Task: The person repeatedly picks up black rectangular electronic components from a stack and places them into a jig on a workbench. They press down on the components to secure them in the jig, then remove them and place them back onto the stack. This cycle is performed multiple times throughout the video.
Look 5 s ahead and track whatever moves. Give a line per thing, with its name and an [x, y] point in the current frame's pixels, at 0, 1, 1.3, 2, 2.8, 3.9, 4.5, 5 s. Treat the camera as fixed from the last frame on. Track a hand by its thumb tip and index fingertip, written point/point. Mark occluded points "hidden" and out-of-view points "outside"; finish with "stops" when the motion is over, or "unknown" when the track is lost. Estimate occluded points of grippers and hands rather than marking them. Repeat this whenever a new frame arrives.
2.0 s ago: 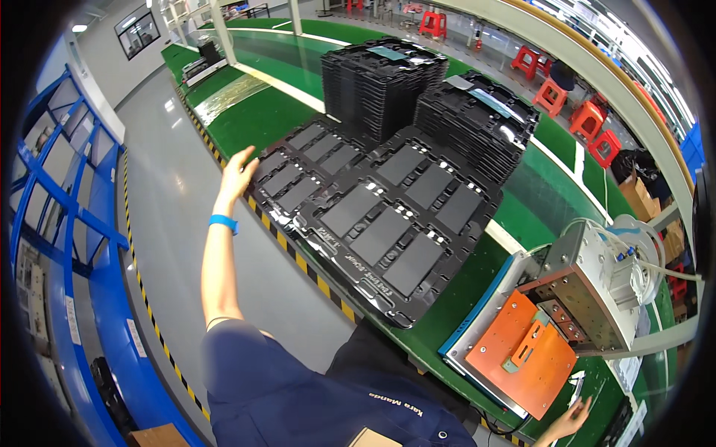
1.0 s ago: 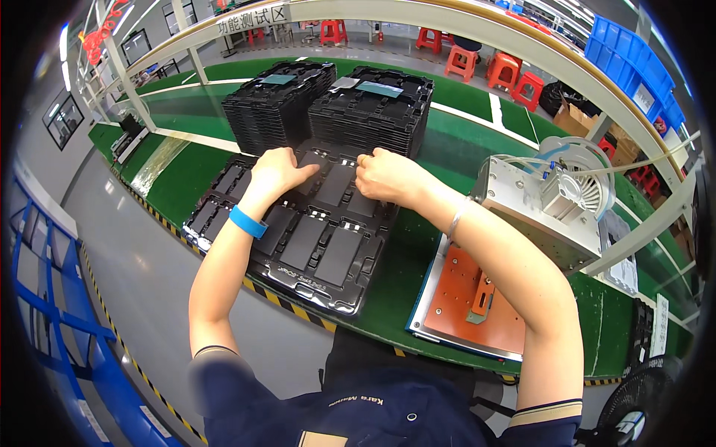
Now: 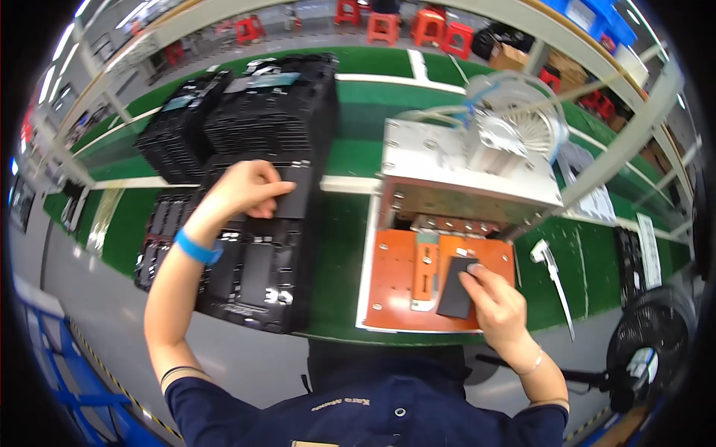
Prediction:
black rectangular battery cell: [293, 192] [296, 188] [296, 188] [296, 188] [296, 188] [296, 188] [297, 196] [358, 274]
black rectangular battery cell: [458, 287] [448, 298] [447, 296] [446, 276] hidden [456, 281] [205, 184] [222, 190]
left hand: [294, 184]/[279, 186] [424, 362]/[438, 320] [411, 356]/[431, 309] [434, 344]/[436, 300] [430, 352]/[437, 310] [419, 315]/[415, 270] [198, 183]/[194, 167] [197, 204]/[195, 184]
right hand: [475, 297]/[467, 276] [459, 282]/[448, 259] [454, 322]/[460, 290] [452, 309]/[456, 282] [455, 309]/[458, 286] [467, 288]/[479, 273] [316, 200]/[290, 182] [392, 274]/[367, 254]

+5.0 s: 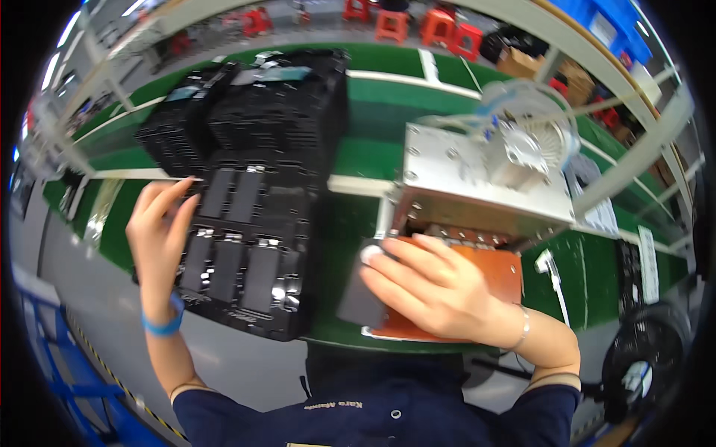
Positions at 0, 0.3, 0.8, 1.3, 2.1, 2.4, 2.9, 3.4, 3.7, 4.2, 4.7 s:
black rectangular battery cell: [367, 288] [467, 299] [457, 302] [456, 303] [454, 282] [455, 285] [454, 306] [451, 301] [456, 287] [462, 295] [251, 179]
left hand: [190, 206]/[188, 183] [353, 366]/[366, 356] [438, 371]/[451, 322] [441, 369]/[450, 323] [446, 357]/[449, 295] [447, 358]/[448, 299] [446, 364]/[446, 308] [444, 360]/[446, 305] [444, 354]/[449, 303] [427, 337]/[428, 293] [255, 187]/[255, 167]
right hand: [401, 287]/[377, 267] [485, 312]/[473, 294] [467, 287]/[462, 268] [467, 291]/[456, 270] [457, 319]/[464, 292] [458, 322]/[464, 295] [459, 326]/[465, 301] [460, 323]/[464, 299] [487, 318]/[492, 291] [475, 305]/[495, 297] [412, 365]/[410, 341]

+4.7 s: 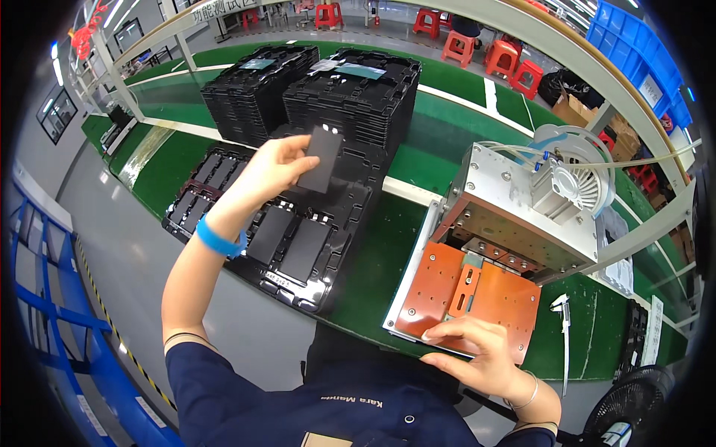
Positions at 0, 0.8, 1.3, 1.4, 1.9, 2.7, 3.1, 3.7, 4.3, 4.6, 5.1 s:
black rectangular battery cell: [320, 159] [343, 180] stops
black rectangular battery cell: [314, 168] [322, 164] [360, 171] [367, 178] [375, 176] stops
black rectangular battery cell: [270, 235] [267, 241] [302, 233] [330, 274] [476, 315] [473, 319] [474, 317] [475, 300] [473, 303] [481, 295] [345, 233]
left hand: [321, 167]/[323, 151] [326, 176]/[307, 157] [358, 160]/[338, 172] [368, 165]/[346, 178] [399, 342]/[395, 322] [443, 374]/[463, 334] [437, 370]/[463, 318] [449, 364]/[466, 317] [448, 361]/[460, 322] [448, 352]/[470, 314] [339, 254]/[342, 227]
right hand: [425, 358]/[429, 335] [291, 237]/[290, 231] [307, 255]/[301, 241] [352, 287]/[340, 270] [491, 329]/[487, 310] [486, 310]/[483, 287] [467, 351]/[480, 325] [472, 333]/[483, 311] [471, 341]/[478, 312] [495, 306]/[506, 290] [415, 290]/[417, 263]

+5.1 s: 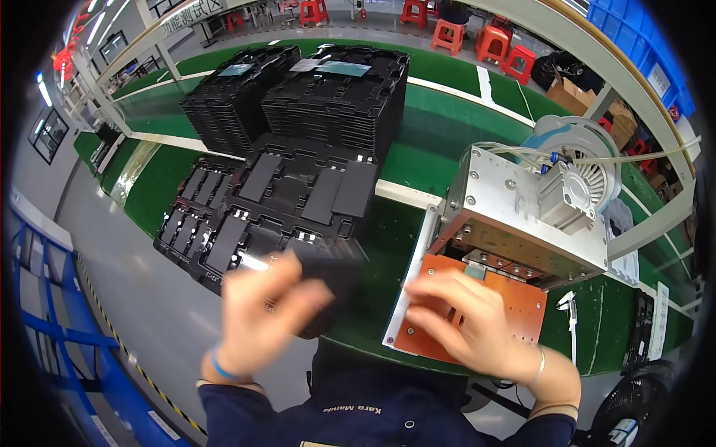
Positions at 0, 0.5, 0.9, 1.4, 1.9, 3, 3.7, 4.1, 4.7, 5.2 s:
black rectangular battery cell: [355, 188] [357, 188] [483, 321] [478, 322] [479, 323] [478, 319] [478, 305] [472, 314] [478, 307] [478, 319]
black rectangular battery cell: [324, 257] [281, 186] stops
left hand: [319, 285]/[319, 254] [268, 170]/[270, 154] [228, 272]/[225, 259] [445, 387]/[463, 339] unknown
right hand: [408, 315]/[407, 287] [353, 203]/[340, 175] [490, 330]/[484, 307] [492, 313]/[489, 294] [488, 316]/[484, 293] [466, 357]/[478, 331] [470, 345]/[481, 319] [470, 346]/[480, 322] [485, 355]/[493, 311] [483, 334]/[503, 317]

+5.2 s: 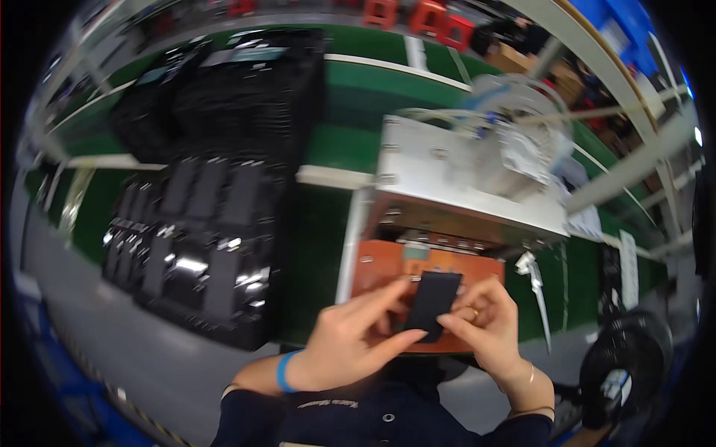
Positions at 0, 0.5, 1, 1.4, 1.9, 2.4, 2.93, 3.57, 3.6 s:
black rectangular battery cell: [432, 305] [176, 274] [185, 276] stops
black rectangular battery cell: [156, 266] [156, 266] [162, 257] [158, 261] [246, 204] stops
black rectangular battery cell: [220, 283] [220, 283] [226, 284] [315, 327] [432, 310] [433, 314] [432, 315] [432, 285] [431, 285]
left hand: [412, 334]/[404, 284] [173, 272]/[160, 254] [170, 260]/[150, 268] [156, 256]/[144, 261] [243, 197]/[226, 206] [408, 377]/[414, 337] [415, 380]/[425, 328] [416, 362]/[423, 306] [416, 363]/[423, 306]
right hand: [441, 319]/[460, 299] [271, 276]/[253, 265] [240, 274]/[236, 262] [357, 315]/[333, 305] [455, 315]/[446, 301] [446, 299]/[439, 278] [437, 302]/[440, 275] [431, 324]/[439, 300] [431, 325]/[439, 300]

